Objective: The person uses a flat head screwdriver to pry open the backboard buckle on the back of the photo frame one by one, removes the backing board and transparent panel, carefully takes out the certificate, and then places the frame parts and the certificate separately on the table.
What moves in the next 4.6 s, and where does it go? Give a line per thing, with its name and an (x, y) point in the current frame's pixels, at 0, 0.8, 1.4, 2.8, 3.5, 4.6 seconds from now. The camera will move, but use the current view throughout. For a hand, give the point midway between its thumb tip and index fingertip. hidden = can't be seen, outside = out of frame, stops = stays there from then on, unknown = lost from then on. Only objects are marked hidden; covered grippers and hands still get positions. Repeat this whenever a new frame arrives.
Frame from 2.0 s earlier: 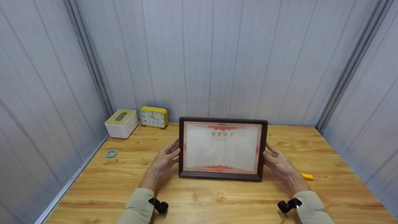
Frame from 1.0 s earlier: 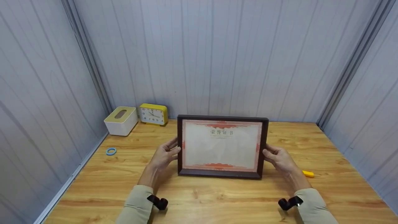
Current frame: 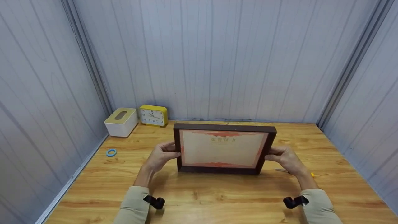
dark brown photo frame: (222, 149) (224, 152) (222, 159) (222, 167) stops
left hand: (180, 147) (180, 149) (181, 150) (187, 161) stops
right hand: (260, 150) (260, 150) (256, 151) (249, 162) (250, 162) (272, 156)

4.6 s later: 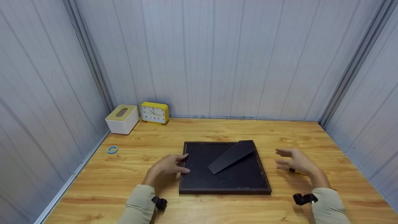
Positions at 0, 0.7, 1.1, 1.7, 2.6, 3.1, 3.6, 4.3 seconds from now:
yellow-handled flat head screwdriver: (295, 171) (295, 168) (295, 166) (262, 152) (258, 147) (232, 145) (209, 150) (199, 150)
right hand: (273, 154) (291, 169) (290, 167) (261, 154) (258, 147) (232, 146) (210, 150) (201, 151)

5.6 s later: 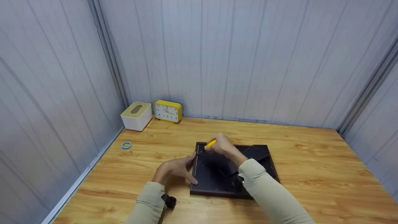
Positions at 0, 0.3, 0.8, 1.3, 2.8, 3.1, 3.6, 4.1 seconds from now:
yellow-handled flat head screwdriver: (206, 147) (199, 144) (204, 147) (217, 163) (212, 174) (205, 167) (196, 161) (213, 172)
right hand: (204, 147) (197, 146) (202, 149) (215, 163) (209, 174) (201, 168) (190, 165) (211, 173)

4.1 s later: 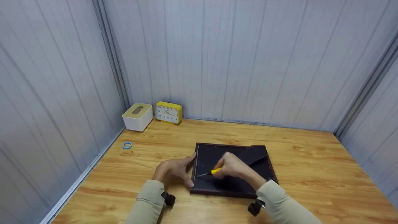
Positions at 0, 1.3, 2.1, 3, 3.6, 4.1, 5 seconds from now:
dark brown photo frame: (234, 170) (233, 172) (229, 178) (230, 179) (236, 179) (240, 180) (240, 181)
yellow-handled flat head screwdriver: (212, 172) (274, 163) (268, 171) (261, 174) (259, 161) (259, 162) (254, 169)
left hand: (193, 167) (194, 182) (196, 164) (201, 161) (208, 175) (210, 176) (210, 177)
right hand: (211, 172) (270, 172) (264, 177) (256, 181) (257, 169) (258, 168) (254, 168)

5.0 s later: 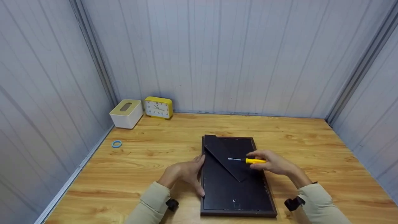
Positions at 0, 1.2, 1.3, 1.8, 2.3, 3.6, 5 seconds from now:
yellow-handled flat head screwdriver: (247, 161) (225, 175) (225, 175) (222, 174) (212, 166) (216, 170) (235, 171)
right hand: (247, 160) (224, 176) (223, 176) (220, 175) (208, 168) (214, 171) (235, 176)

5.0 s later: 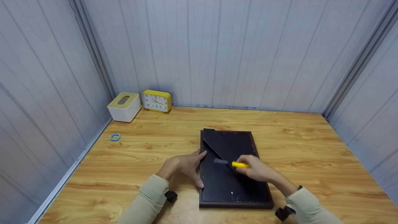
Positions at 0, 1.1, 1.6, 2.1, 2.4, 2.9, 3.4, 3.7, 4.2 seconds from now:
dark brown photo frame: (231, 166) (233, 166) (232, 166) (235, 171) (237, 171) (244, 172) stops
yellow-handled flat head screwdriver: (233, 164) (260, 169) (267, 164) (269, 165) (270, 158) (271, 149) (265, 146) (252, 142) (228, 142)
left hand: (203, 166) (204, 149) (199, 142) (202, 149) (203, 156) (202, 167) (202, 163) (203, 163) (203, 167)
right hand: (233, 169) (258, 175) (265, 166) (267, 170) (268, 165) (270, 155) (263, 150) (253, 144) (229, 142)

